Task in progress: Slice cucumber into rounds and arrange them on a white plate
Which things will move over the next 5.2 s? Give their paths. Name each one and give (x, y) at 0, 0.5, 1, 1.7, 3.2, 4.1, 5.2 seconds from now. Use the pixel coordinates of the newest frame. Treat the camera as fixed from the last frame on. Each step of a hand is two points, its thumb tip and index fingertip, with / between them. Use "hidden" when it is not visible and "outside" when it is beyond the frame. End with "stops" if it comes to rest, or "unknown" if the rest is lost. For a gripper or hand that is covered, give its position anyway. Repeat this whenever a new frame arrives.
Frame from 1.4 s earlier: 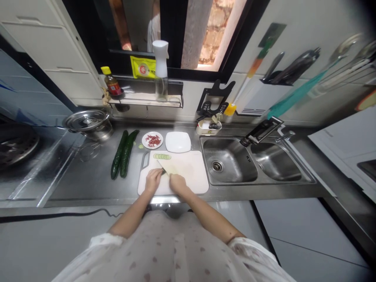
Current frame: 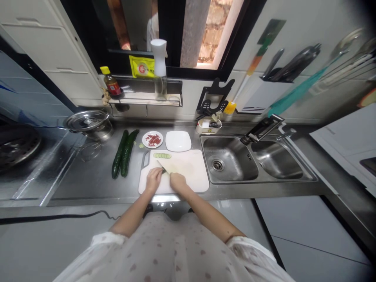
kitchen knife with black handle: (166, 169) (163, 167) (170, 172) (164, 167) (166, 170) (174, 177) (178, 179)
round cucumber slice: hidden hidden hidden hidden hidden (166, 168) (174, 171)
left hand: (161, 171)/(164, 169) (161, 171)/(164, 170) (161, 171)/(163, 169) (161, 171)/(163, 169) (161, 171)/(163, 169) (160, 171)/(163, 169) (173, 171)/(173, 168)
right hand: (173, 178)/(171, 178) (170, 175)/(168, 174) (178, 183)/(175, 183) (171, 175)/(168, 174) (174, 179)/(171, 178) (182, 185)/(181, 186) (182, 185)/(183, 177)

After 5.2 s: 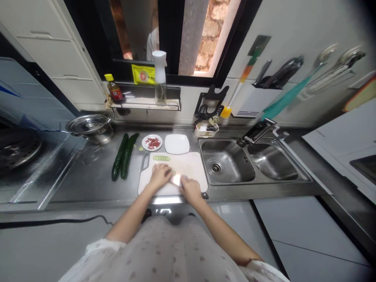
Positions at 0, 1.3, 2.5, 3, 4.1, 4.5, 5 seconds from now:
kitchen knife with black handle: (177, 180) (182, 181) (183, 179) (179, 179) (169, 173) stops
round cucumber slice: (173, 172) (171, 161) (169, 158) stops
left hand: (172, 173)/(172, 170) (169, 162)/(171, 161) (169, 159)/(169, 159) (155, 168)/(156, 167) (160, 174)/(162, 171) stops
right hand: (181, 187)/(182, 178) (190, 189)/(190, 181) (191, 188)/(190, 181) (187, 187)/(187, 182) (175, 179)/(175, 181) stops

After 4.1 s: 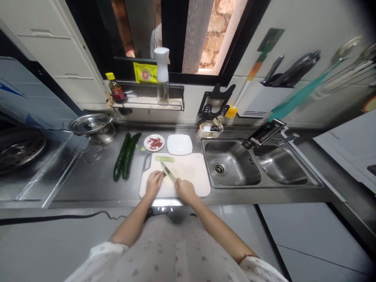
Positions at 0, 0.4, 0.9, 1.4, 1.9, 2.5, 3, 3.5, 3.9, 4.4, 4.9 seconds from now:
kitchen knife with black handle: (171, 175) (169, 174) (168, 174) (169, 175) (167, 173) (167, 174) (166, 172) (165, 170) (167, 172) (165, 170) (167, 174)
right hand: (177, 182)/(177, 184) (175, 182)/(175, 184) (174, 182)/(175, 184) (175, 183)/(175, 185) (175, 182)/(172, 181) (176, 185)/(173, 184) (173, 181)/(170, 181) (172, 179)/(169, 179) (173, 181)/(171, 181) (171, 178)/(169, 179) (175, 183)/(173, 184)

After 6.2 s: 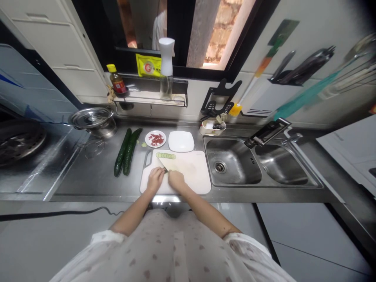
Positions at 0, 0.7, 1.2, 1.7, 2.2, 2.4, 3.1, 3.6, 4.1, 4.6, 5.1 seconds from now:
kitchen knife with black handle: (165, 168) (169, 170) (165, 167) (168, 169) (173, 174) (174, 177) (184, 176) (187, 177) (189, 180) stops
round cucumber slice: hidden hidden hidden hidden hidden hidden (172, 170) (181, 169) (177, 162) (176, 158) (176, 157)
left hand: (163, 172)/(166, 170) (163, 172)/(166, 170) (163, 172)/(166, 170) (163, 172)/(166, 170) (163, 172)/(165, 170) (163, 171)/(165, 170) (159, 167)/(160, 164) (181, 170)/(180, 168) (177, 161)/(175, 162) (174, 155)/(174, 156) (173, 155)/(172, 156)
right hand: (172, 175)/(170, 175) (178, 181)/(175, 181) (172, 176)/(170, 175) (174, 178)/(172, 177) (180, 187)/(178, 185) (183, 189)/(180, 187) (193, 185)/(192, 178) (193, 184)/(193, 174) (199, 189)/(198, 180) stops

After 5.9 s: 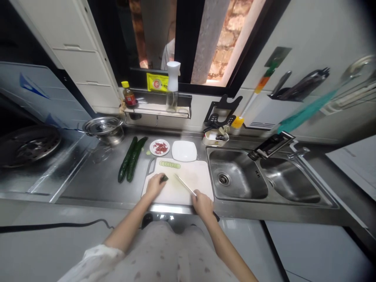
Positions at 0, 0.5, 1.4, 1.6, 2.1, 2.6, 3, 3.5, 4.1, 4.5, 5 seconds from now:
kitchen knife with black handle: (187, 186) (186, 184) (186, 183) (186, 184) (187, 184) (187, 183) (187, 183) (186, 184) (175, 183) stops
short cucumber end piece: (164, 178) (148, 165) (145, 164) stops
round cucumber slice: (178, 166) (178, 166) (178, 166) (178, 166) (178, 166) (177, 165) (171, 170) (164, 174) stops
left hand: (164, 182)/(165, 175) (150, 168)/(147, 163) (147, 166)/(144, 161) (159, 168)/(158, 162) (176, 166)/(177, 164) (177, 166)/(178, 166) (168, 169)/(169, 168) (160, 175)/(162, 173) (159, 173)/(159, 171) stops
right hand: (194, 194)/(194, 195) (194, 193)/(195, 196) (194, 192)/(195, 194) (194, 192)/(195, 194) (194, 193)/(195, 195) (194, 193)/(195, 195) (194, 192)/(195, 194) (193, 191)/(194, 193) (185, 190)/(185, 191) (186, 192)/(183, 192) (184, 188)/(181, 189)

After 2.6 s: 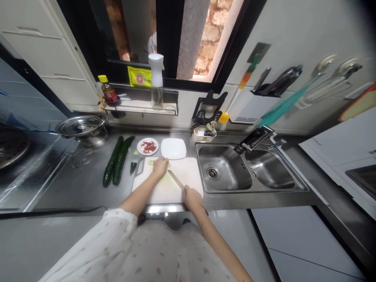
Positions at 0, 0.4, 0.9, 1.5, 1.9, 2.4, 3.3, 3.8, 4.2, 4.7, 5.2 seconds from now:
kitchen knife with black handle: (177, 181) (177, 181) (176, 181) (165, 182) (165, 182) (163, 181) stops
round cucumber slice: (167, 163) (160, 168) (154, 174) stops
left hand: (166, 164)/(168, 164) (158, 168)/(159, 167) (150, 174)/(151, 172) (149, 173)/(148, 171) stops
right hand: (185, 189)/(185, 191) (184, 189)/(186, 191) (183, 188)/(184, 190) (175, 188)/(176, 189) (176, 189)/(174, 189) (174, 186)/(172, 187) stops

